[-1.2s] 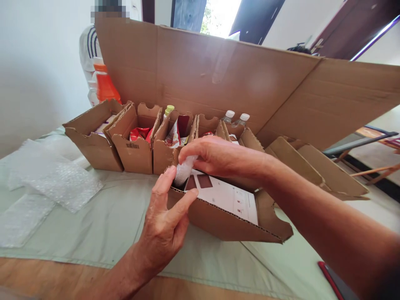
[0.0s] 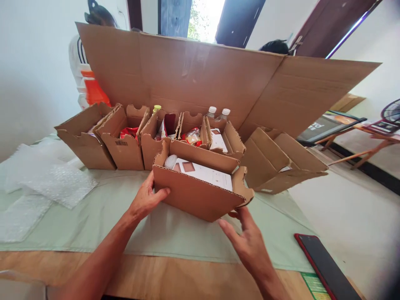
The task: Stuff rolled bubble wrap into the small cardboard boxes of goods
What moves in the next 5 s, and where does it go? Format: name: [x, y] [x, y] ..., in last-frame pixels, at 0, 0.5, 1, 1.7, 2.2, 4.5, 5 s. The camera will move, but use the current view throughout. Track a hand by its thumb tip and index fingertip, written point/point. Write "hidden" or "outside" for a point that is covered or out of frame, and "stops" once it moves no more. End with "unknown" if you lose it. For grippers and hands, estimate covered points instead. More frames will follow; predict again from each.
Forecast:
small bubble wrap roll: [170, 162] [105, 164] [201, 202] [237, 207] [252, 198] hidden hidden
cardboard box with white carton: [200, 184] [149, 172] [248, 216] [256, 198] [265, 189] [244, 153] [244, 153]
cardboard box with white carton: [224, 140] [224, 140] [224, 140] [224, 140] [224, 140] [224, 140] [212, 202]
left hand: [169, 187]/[167, 170] [122, 204]/[113, 188] [197, 263]/[192, 216] outside/[257, 236] [285, 288]/[278, 228] [143, 258]/[154, 239] [175, 246]/[165, 210]
right hand: [226, 216]/[230, 201] [188, 202]/[190, 197] [273, 239]/[272, 224] [277, 187]/[279, 172] [281, 192]/[272, 191] unknown

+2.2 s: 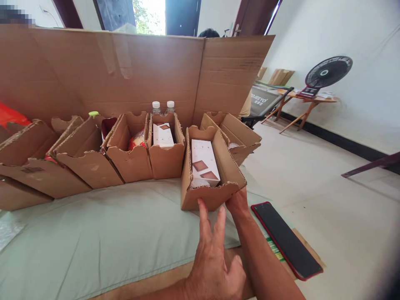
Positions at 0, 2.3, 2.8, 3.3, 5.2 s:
cardboard box with white carton: [209, 171] [174, 143] [174, 143] [174, 143] hidden
cardboard box with white carton: [167, 147] [167, 147] [169, 199] [168, 196] [171, 168]
left hand: [232, 264]/[221, 207] outside/[80, 274] [122, 267]/[98, 232] [126, 266]/[100, 231] [27, 255]/[20, 223]

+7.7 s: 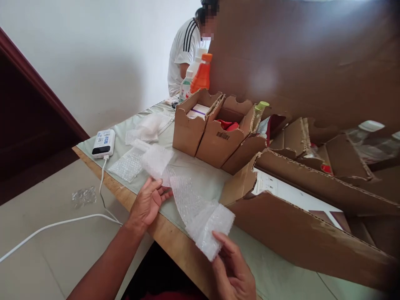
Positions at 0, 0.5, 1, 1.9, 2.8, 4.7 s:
long bubble wrap strip: [200, 212] hidden hidden [278, 281] [278, 281] [215, 250]
crumpled bubble wrap sheet: [156, 161] [139, 136] [145, 144] stops
left hand: [164, 180]/[162, 175] [142, 148]/[132, 133] [154, 168]/[150, 152] [231, 228]/[224, 198] [224, 214]/[219, 190] [207, 215]/[210, 193]

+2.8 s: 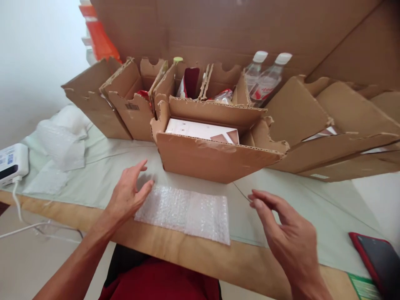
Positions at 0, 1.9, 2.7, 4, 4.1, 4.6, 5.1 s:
long bubble wrap strip: [184, 212] [132, 215] [133, 177] [131, 182] [133, 182] [136, 186] [136, 193]
left hand: [155, 179]/[150, 160] [127, 188]/[132, 167] [127, 185]/[125, 167] [124, 208]/[125, 191] [126, 208]/[128, 193] [124, 204]/[129, 197] [126, 208]/[128, 192]

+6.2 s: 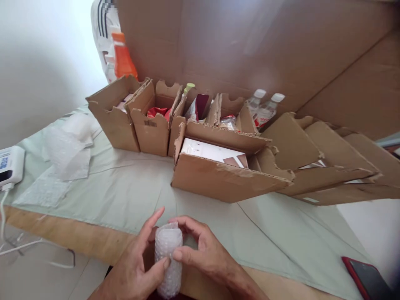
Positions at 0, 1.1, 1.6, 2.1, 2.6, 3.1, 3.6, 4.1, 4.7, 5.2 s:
cardboard box with white carton: [225, 165] [225, 165] [225, 165] [225, 165] [222, 169] [207, 155] [258, 215] [344, 176] [359, 179] [320, 233]
long bubble wrap strip: [168, 259] [288, 150] [262, 160] [260, 164] [262, 165] [261, 147] [302, 201] outside outside [356, 255]
left hand: [166, 252]/[159, 208] [184, 212]/[185, 205] [184, 215]/[188, 209] [180, 214]/[184, 207] [197, 184]/[187, 163] [174, 193]/[159, 167] [214, 262]/[203, 218] [238, 200]/[233, 163] [246, 200]/[239, 160] [240, 199]/[237, 167]
right hand: [174, 252]/[169, 228] [308, 140]/[318, 137] [268, 158]/[277, 163] [292, 161]/[284, 169] [256, 195]/[255, 177] [262, 201]/[271, 162] [310, 242]/[302, 208] [390, 238]/[377, 211] outside outside/[363, 283]

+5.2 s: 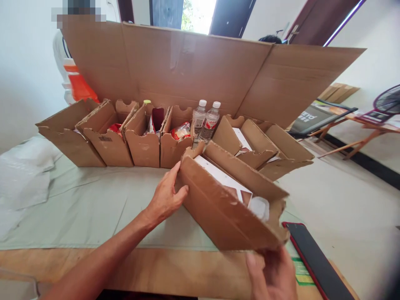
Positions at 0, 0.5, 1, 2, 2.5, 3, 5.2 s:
cardboard box with white carton: [230, 198] [237, 189] [215, 156] [208, 139] [208, 139] [208, 139] hidden
long bubble wrap strip: [258, 209] [258, 214] [223, 166] hidden hidden hidden hidden
cardboard box with snack packets: [177, 137] [177, 137] [177, 137] [177, 137] [183, 177] [214, 217] [122, 166]
left hand: [185, 187]/[182, 163] [210, 214]/[204, 188] [191, 192]/[189, 174] [187, 195]/[188, 178] [140, 200]/[134, 185] [162, 219]/[160, 192] [98, 230]/[102, 207]
right hand: [251, 249]/[270, 230] [238, 228]/[240, 225] [217, 186]/[221, 192] [181, 152]/[180, 135] [195, 214]/[184, 211] [234, 259]/[235, 238] [71, 213]/[67, 209]

